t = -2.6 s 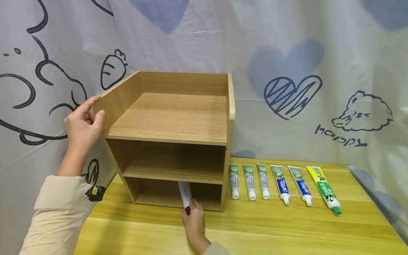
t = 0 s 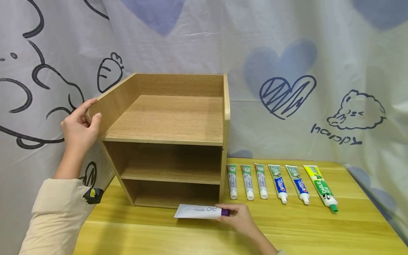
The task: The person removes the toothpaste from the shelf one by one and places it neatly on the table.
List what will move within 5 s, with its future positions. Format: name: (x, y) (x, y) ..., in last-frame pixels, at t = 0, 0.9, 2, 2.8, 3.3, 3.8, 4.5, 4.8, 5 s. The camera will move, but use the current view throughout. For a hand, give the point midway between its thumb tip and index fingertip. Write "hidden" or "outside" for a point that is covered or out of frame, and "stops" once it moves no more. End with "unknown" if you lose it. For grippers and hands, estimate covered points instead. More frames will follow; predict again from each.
white toothpaste tube with purple cap: (202, 212) (221, 212) (252, 212) (282, 198) (303, 185) (323, 184) (345, 194) (351, 201) (353, 203)
right hand: (215, 208) (236, 208) (266, 207) (294, 200) (314, 192) (328, 188) (348, 195) (355, 204) (356, 207)

